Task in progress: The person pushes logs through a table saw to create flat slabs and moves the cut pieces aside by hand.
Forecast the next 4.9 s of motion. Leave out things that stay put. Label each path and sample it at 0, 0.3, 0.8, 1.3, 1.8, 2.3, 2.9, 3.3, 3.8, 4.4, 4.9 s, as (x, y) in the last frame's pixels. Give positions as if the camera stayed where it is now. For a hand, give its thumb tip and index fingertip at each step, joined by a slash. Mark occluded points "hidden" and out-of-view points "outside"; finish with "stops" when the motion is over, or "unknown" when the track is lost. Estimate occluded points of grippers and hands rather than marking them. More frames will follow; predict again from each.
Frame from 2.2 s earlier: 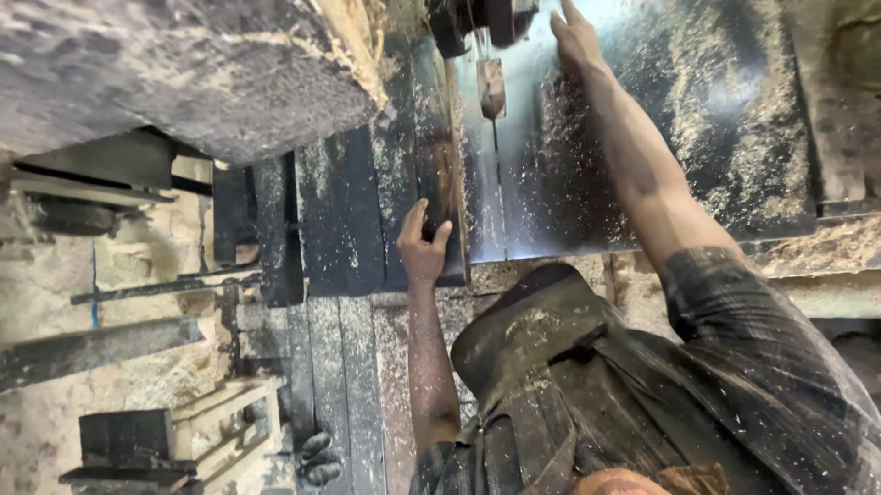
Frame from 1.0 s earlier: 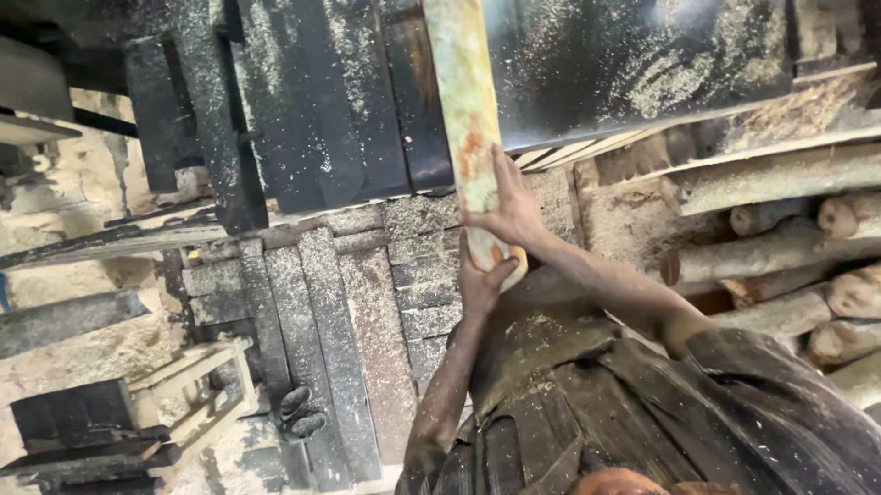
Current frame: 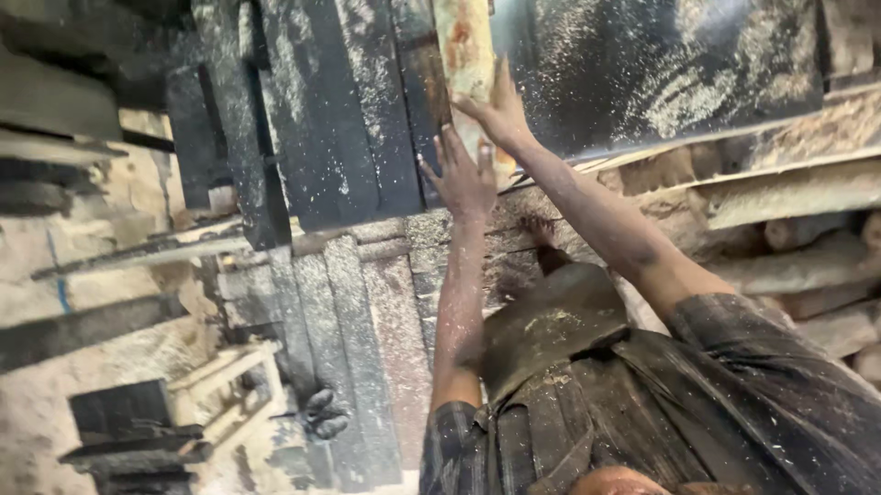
pale yellowish sawn slab: (467, 48) (459, 42) (463, 17) outside hidden hidden hidden hidden hidden hidden hidden
short thick mossy log: hidden hidden hidden outside outside (617, 66) (577, 220) (574, 210) (602, 211) (551, 204) (536, 158)
left hand: (487, 146)/(448, 130) (468, 149)/(443, 137) (454, 86)/(424, 82) (562, 138)/(538, 128) (682, 8)/(598, 12) (604, 155)/(542, 139) (525, 295)/(563, 279) (541, 299)/(560, 278) (586, 296)/(574, 263) (553, 313)/(545, 271) (536, 262)/(524, 226)
right hand: (459, 107)/(512, 61) (481, 161)/(505, 129) (508, 109)/(524, 77) outside outside (661, 157)/(688, 89) (630, 335)/(633, 245) (606, 305)/(620, 246) (646, 321)/(653, 267) (598, 283)/(623, 232) (579, 227)/(598, 187)

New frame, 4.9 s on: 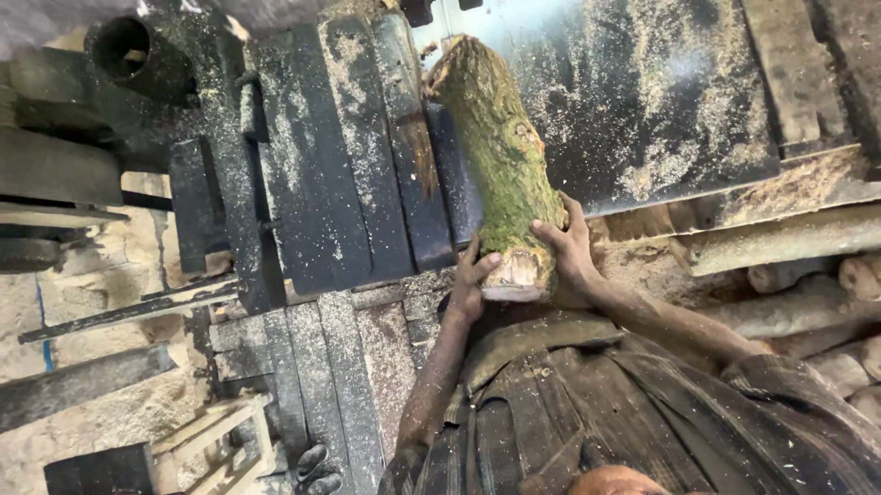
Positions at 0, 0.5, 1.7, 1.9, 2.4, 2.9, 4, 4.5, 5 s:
short thick mossy log: (498, 162) (494, 139) (481, 70) (480, 67) (475, 47) (466, 41) hidden (661, 54) (548, 174)
left hand: (495, 259)/(489, 230) (482, 229)/(485, 202) (446, 170)/(448, 163) (445, 164)/(442, 156) (431, 123)/(431, 116) (399, 135)/(383, 126) (377, 193)/(358, 184) (394, 190)/(375, 179) (561, 292)/(518, 247)
right hand: (537, 227)/(557, 193) (528, 201)/(545, 169) (508, 105)/(522, 86) (506, 99)/(520, 79) (492, 53)/(507, 39) (484, 14)/outside (663, 9)/(653, 13) (647, 61)/(686, 15) (564, 267)/(595, 200)

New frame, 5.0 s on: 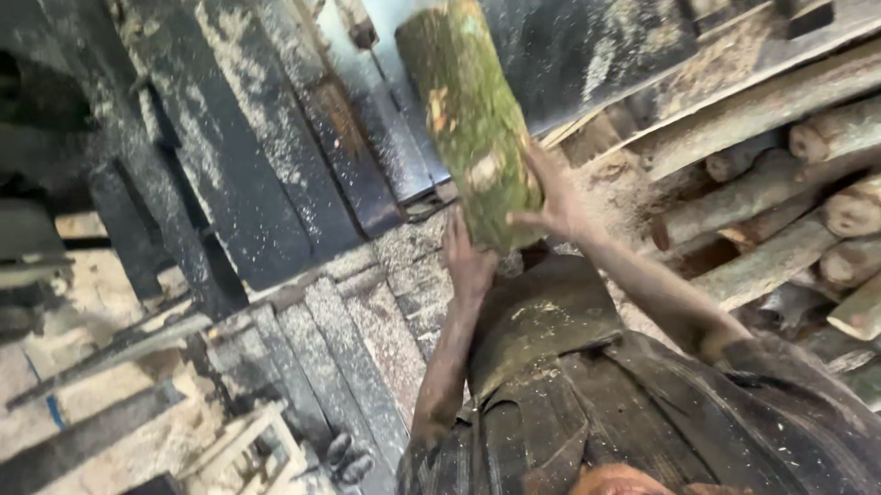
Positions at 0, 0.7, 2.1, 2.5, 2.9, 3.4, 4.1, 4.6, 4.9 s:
short thick mossy log: (471, 127) (411, 116) (404, 59) (396, 14) outside outside outside (502, 162) (429, 175)
left hand: (512, 244)/(460, 208) (478, 231)/(423, 197) (446, 183)/(409, 156) (433, 150)/(395, 121) (417, 107)/(380, 71) (419, 119)/(383, 99) (491, 210)/(461, 187) (529, 267)/(501, 239) (487, 260)/(467, 247)
right hand: (505, 220)/(523, 144) (456, 185)/(485, 126) (473, 123)/(478, 89) (459, 82)/(464, 48) (444, 25)/outside outside outside (516, 211)/(538, 133) (448, 235)/(465, 153)

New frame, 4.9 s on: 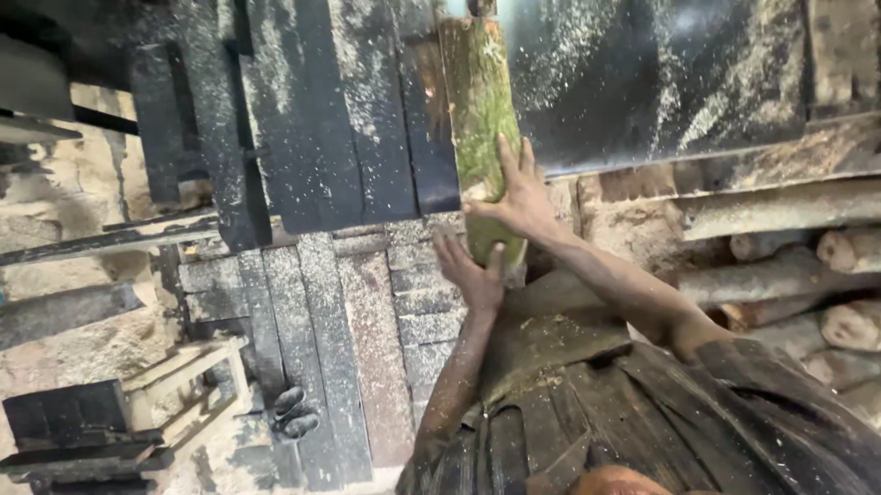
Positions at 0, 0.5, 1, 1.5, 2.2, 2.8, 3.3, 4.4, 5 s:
short thick mossy log: (485, 138) (463, 82) (458, 63) (449, 24) outside outside outside hidden hidden
long curved lichen-spotted log: hidden hidden hidden hidden hidden outside outside (600, 15) (565, 122)
left hand: (505, 241)/(482, 227) (521, 195)/(447, 165) (451, 127)/(426, 113) (446, 91)/(426, 79) (433, 23)/(411, 15) (558, 172)/(514, 145) (606, 149)/(566, 118) (677, 126)/(639, 59) (561, 258)/(560, 234)
right hand: (470, 209)/(506, 132) (455, 165)/(488, 90) (488, 141)/(511, 104) (486, 124)/(506, 86) (571, 129)/(588, 88) (879, 148)/outside outside (713, 128)/(753, 89) (568, 273)/(632, 214)

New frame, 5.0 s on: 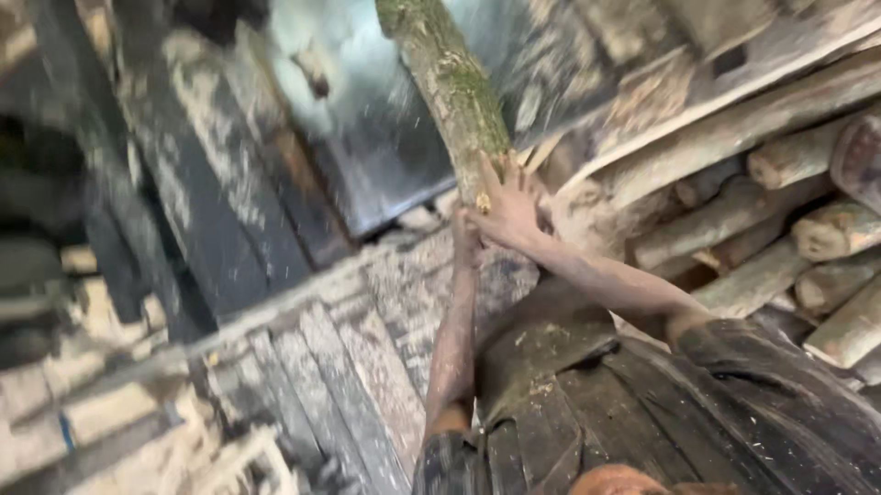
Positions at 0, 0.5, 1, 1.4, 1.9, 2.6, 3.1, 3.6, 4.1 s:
long curved lichen-spotted log: (457, 96) (445, 209) (426, 236) (411, 218) (413, 210) (392, 172) (359, 133) (331, 96) (326, 75)
left hand: (473, 210)/(475, 192) (460, 320)/(459, 295) (474, 372)/(469, 346) (469, 370)/(453, 339) (457, 362)/(445, 329) (427, 305)/(427, 281) (397, 254)/(392, 243) (361, 204)/(364, 203) (344, 171)/(345, 163)
right hand: (470, 216)/(494, 144) (481, 325)/(500, 294) (478, 408)/(480, 316) (464, 403)/(470, 306) (462, 387)/(469, 294) (435, 328)/(437, 243) (401, 278)/(398, 195) (370, 227)/(365, 147) (331, 114)/(335, 84)

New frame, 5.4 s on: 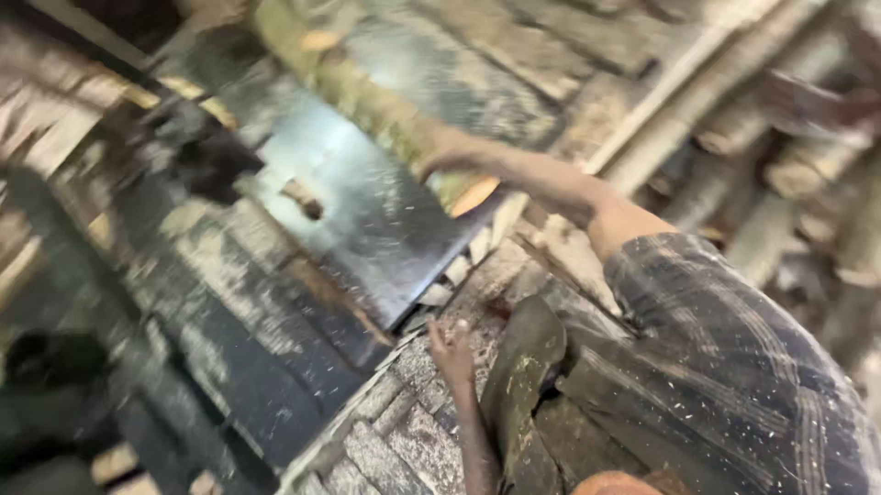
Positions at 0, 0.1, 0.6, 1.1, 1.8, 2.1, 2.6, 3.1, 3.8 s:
long curved lichen-spotted log: (365, 103) (388, 149) (441, 299) (448, 311) (428, 292) (407, 272) (385, 245) (345, 203) (292, 174)
left hand: (462, 320)/(427, 315) (463, 328)/(438, 314) (541, 411)/(524, 395) (534, 411)/(500, 402) (508, 388)/(480, 382) (472, 358)/(451, 351) (428, 307)/(414, 298) (359, 256)/(359, 249) (303, 341)/(276, 346)
right hand: (421, 179)/(414, 159) (430, 229)/(437, 211) (548, 423)/(529, 338) (546, 428)/(531, 344) (518, 410)/(513, 325) (485, 353)/(477, 300) (446, 285)/(442, 252) (373, 214)/(369, 189) (282, 143)/(284, 135)

